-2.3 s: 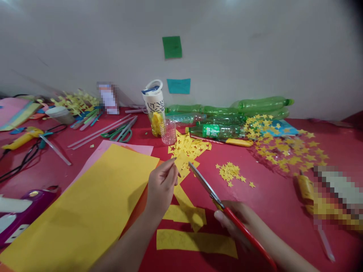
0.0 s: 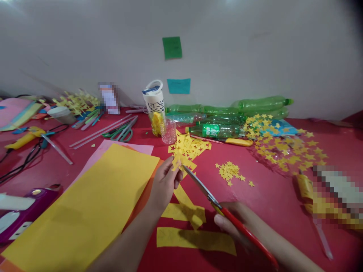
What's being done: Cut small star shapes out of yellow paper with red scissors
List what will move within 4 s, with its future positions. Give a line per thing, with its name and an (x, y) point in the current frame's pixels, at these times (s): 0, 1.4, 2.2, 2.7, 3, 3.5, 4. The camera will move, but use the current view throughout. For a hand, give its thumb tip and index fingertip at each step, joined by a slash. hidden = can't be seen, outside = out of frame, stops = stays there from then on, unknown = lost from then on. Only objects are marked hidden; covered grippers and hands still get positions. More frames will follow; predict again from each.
left hand: (180, 162)/(180, 175) (182, 166)/(184, 175) (178, 163)/(183, 175) (180, 167)/(184, 179) (182, 169)/(184, 183) stops
right hand: (212, 216)/(226, 230) (220, 212)/(231, 233) (216, 218)/(232, 234) (217, 217)/(231, 232) (216, 218)/(230, 232) (221, 220)/(237, 234) unknown

